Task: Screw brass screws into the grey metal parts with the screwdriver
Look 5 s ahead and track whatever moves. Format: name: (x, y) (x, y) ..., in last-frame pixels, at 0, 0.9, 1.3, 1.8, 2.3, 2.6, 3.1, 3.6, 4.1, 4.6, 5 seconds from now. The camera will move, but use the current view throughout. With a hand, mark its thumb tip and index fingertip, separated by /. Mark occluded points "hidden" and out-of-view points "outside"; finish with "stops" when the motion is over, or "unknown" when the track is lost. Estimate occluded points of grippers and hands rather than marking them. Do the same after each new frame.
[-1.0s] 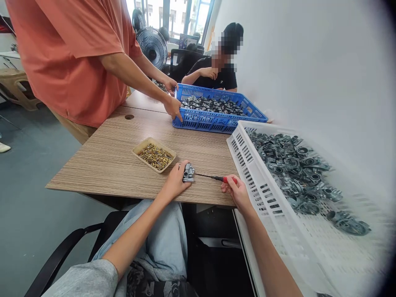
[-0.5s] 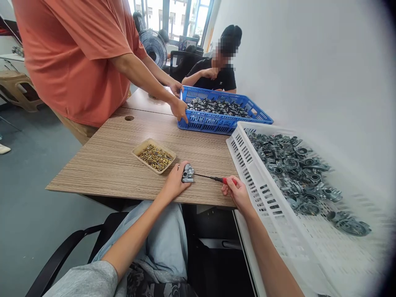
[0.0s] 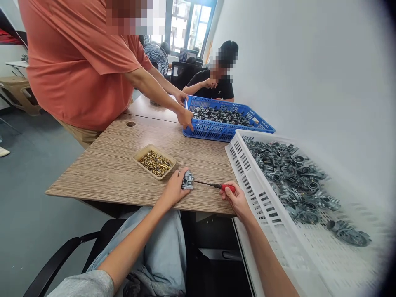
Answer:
right hand: (225, 186)/(224, 187) (223, 187)/(222, 186) (223, 187)/(222, 187) (224, 186)/(223, 190) (225, 185)/(223, 193) (228, 183)/(226, 193) (225, 184)/(223, 195) (224, 185)/(223, 196) (222, 187)/(224, 194) stops

